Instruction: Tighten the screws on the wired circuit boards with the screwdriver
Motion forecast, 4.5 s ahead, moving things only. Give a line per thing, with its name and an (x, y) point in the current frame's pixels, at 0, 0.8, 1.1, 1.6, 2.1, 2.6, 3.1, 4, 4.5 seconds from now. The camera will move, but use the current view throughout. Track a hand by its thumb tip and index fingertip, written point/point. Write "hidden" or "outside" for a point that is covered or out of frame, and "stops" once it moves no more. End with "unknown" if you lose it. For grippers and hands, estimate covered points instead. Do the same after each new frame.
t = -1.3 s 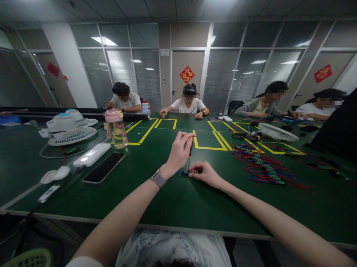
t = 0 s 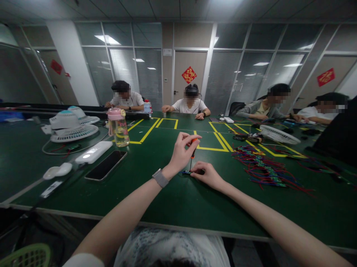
right hand: (191, 175)/(190, 174) (191, 175)/(189, 174) (192, 175)/(189, 173) (191, 176)/(188, 171) (191, 175)/(188, 173) (192, 176)/(188, 172) (192, 175)/(189, 173) (251, 142)/(246, 142) unknown

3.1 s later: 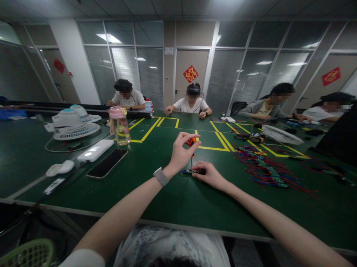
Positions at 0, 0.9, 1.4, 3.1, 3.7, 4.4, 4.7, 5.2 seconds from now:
right hand: (193, 174)/(190, 172) (253, 142)/(247, 142) unknown

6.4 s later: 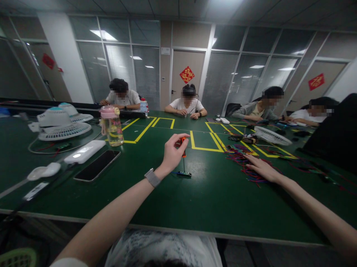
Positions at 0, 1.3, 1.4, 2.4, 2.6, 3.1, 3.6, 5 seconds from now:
right hand: (246, 164)/(242, 155) (241, 159)/(237, 150) (241, 159)/(236, 150) (242, 142)/(235, 136) (199, 165)/(194, 158) (183, 176)/(182, 173) stops

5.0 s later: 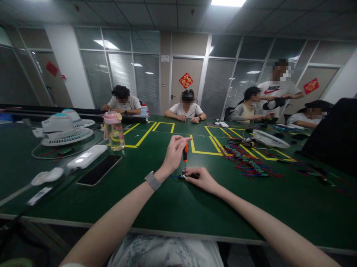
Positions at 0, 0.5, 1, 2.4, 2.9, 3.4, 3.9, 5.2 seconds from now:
left hand: (186, 141)/(191, 140) (187, 142)/(192, 137) (190, 144)/(194, 138) (190, 145)/(195, 141) (188, 144)/(193, 138) (188, 144)/(193, 139) (191, 145)/(193, 141) (193, 147)/(193, 142)

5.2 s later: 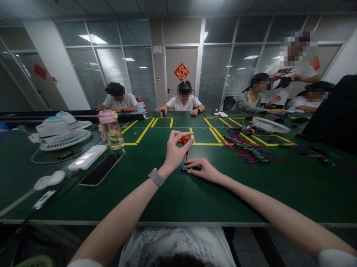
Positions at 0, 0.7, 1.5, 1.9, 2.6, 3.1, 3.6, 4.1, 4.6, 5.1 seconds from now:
left hand: (192, 139)/(193, 134) (187, 136)/(192, 130) (187, 136)/(191, 130) (186, 136)/(190, 131) (188, 137)/(189, 134) (189, 138)/(190, 134) (189, 137)/(190, 132) (186, 136)/(190, 131) (182, 135)/(188, 132) (188, 137)/(190, 130)

